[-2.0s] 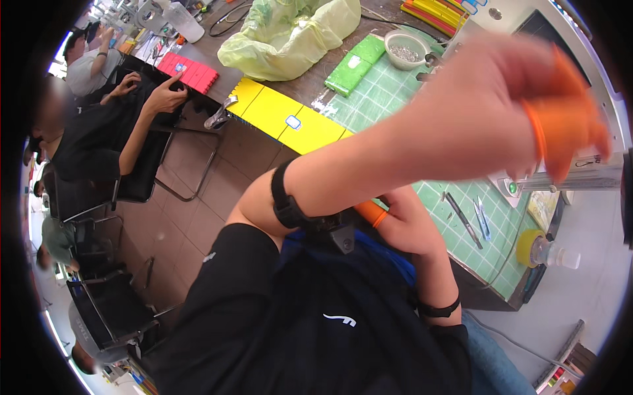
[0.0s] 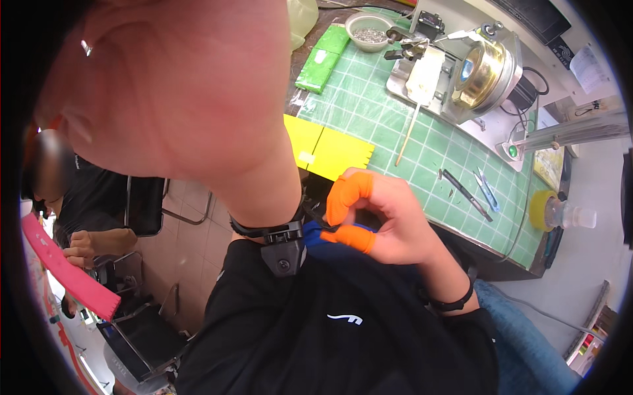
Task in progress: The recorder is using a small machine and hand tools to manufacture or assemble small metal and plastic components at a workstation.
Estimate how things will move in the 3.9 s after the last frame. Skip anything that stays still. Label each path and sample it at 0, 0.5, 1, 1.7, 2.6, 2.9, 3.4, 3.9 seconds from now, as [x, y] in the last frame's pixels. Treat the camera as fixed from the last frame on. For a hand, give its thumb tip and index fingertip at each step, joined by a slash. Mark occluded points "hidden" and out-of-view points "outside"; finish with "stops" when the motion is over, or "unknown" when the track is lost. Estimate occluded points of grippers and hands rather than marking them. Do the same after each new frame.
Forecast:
right hand: [334, 232]/[336, 215] [310, 217]/[319, 199] [318, 241]/[336, 233] [320, 223]/[342, 216] [328, 202]/[332, 190] [335, 211]/[339, 200] [329, 232]/[328, 213] [330, 219]/[325, 200]

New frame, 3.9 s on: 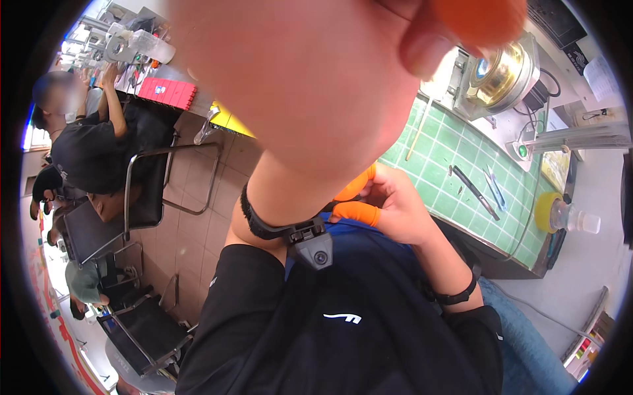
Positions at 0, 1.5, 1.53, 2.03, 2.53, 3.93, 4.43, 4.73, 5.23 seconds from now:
right hand: [339, 218]/[335, 198] [341, 262]/[343, 247] [340, 264]/[343, 250] [338, 259]/[338, 245] [336, 203]/[323, 189] [311, 179]/[293, 163] [314, 210]/[283, 169] [328, 162]/[292, 153] [552, 126]/[512, 103]

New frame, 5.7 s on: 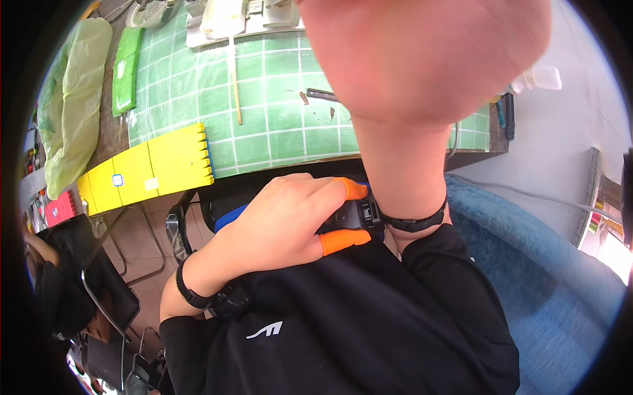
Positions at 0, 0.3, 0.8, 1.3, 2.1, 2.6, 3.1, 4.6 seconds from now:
left hand: [350, 241]/[356, 195] [353, 242]/[353, 200] [244, 190]/[239, 158] outside/[110, 2] unknown
right hand: outside outside [346, 141]/[297, 125] [202, 279]/[183, 218] [207, 267]/[190, 229] [209, 279]/[217, 248] [307, 306]/[283, 277] [572, 59]/[561, 28]

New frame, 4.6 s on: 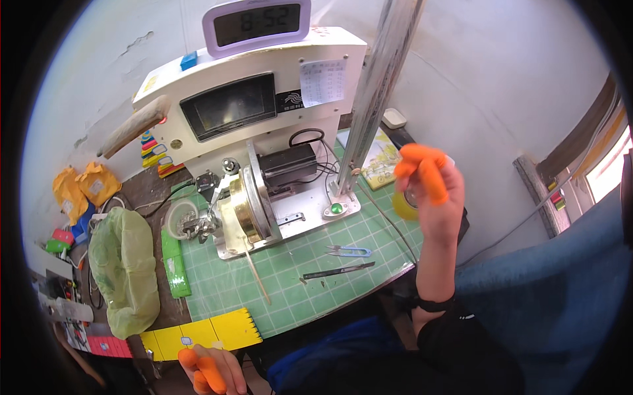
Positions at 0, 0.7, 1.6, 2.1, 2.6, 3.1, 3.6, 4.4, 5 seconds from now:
left hand: [203, 391]/[187, 343] [205, 369]/[198, 327] [200, 364]/[203, 330] [192, 371]/[194, 339] [308, 379]/[291, 334] [259, 337]/[249, 321] [180, 244]/[172, 224] [226, 207]/[223, 192] [170, 239]/[169, 232]
right hand: [419, 167]/[404, 151] [397, 137]/[399, 131] [400, 167]/[401, 161] [361, 239]/[373, 226] [293, 346]/[288, 340] [252, 349]/[235, 334] [284, 189]/[281, 182] [271, 188]/[263, 182] [300, 185]/[300, 176]

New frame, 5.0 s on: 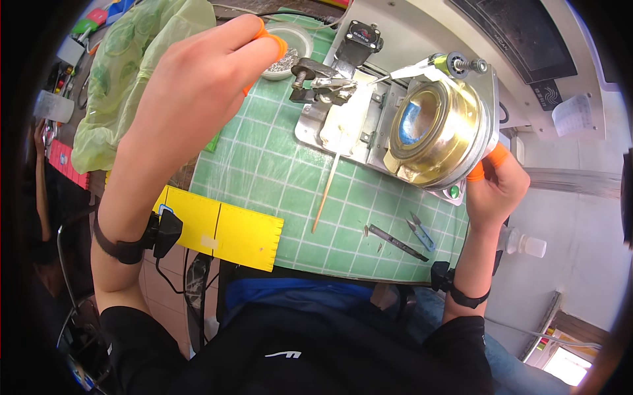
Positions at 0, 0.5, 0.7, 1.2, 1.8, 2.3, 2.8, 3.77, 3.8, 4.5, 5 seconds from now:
left hand: [254, 63]/[263, 52] [271, 96]/[276, 87] [264, 82]/[280, 66] [253, 68]/[283, 50] [266, 73]/[301, 44] [365, 81]/[345, 63] [354, 70]/[344, 66] [273, 260]/[279, 249] [277, 255]/[282, 246] [346, 70]/[360, 66] [333, 86]/[335, 70]
right hand: [463, 149]/[473, 143] [463, 157]/[471, 152] [465, 168]/[474, 163] [503, 194]/[509, 192] [508, 209]/[510, 202] [544, 368]/[504, 249] [458, 58]/[476, 44] [339, 159]/[317, 137] [342, 146]/[323, 127] [360, 70]/[361, 62] [364, 99]/[358, 90]

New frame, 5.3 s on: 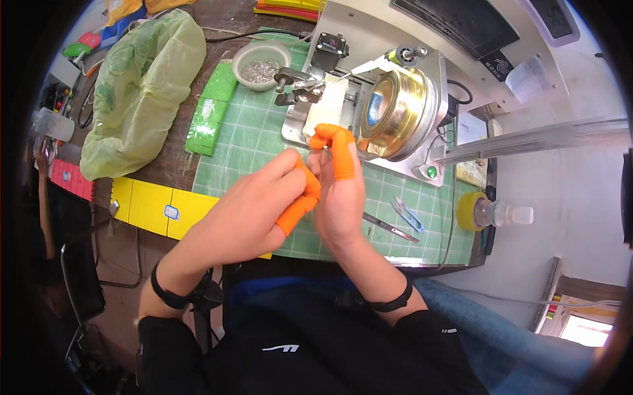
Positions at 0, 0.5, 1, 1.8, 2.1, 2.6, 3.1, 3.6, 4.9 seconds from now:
thin wooden stick: [315, 172] [312, 164] [332, 150] [352, 159] [325, 159] [320, 174] stops
left hand: [301, 206]/[301, 197] [301, 198]/[303, 191] [305, 196]/[308, 186] [304, 195]/[306, 187] [304, 193]/[307, 184] [302, 192]/[303, 187] [241, 52]/[252, 40] [279, 68]/[283, 60] [279, 72]/[280, 63]
right hand: [338, 141]/[320, 131] [321, 215]/[313, 195] [325, 171]/[327, 143] [346, 209]/[345, 187] [317, 212]/[327, 177] [414, 203]/[438, 175] [466, 213]/[450, 200] [467, 211]/[449, 200] [455, 208]/[440, 212]

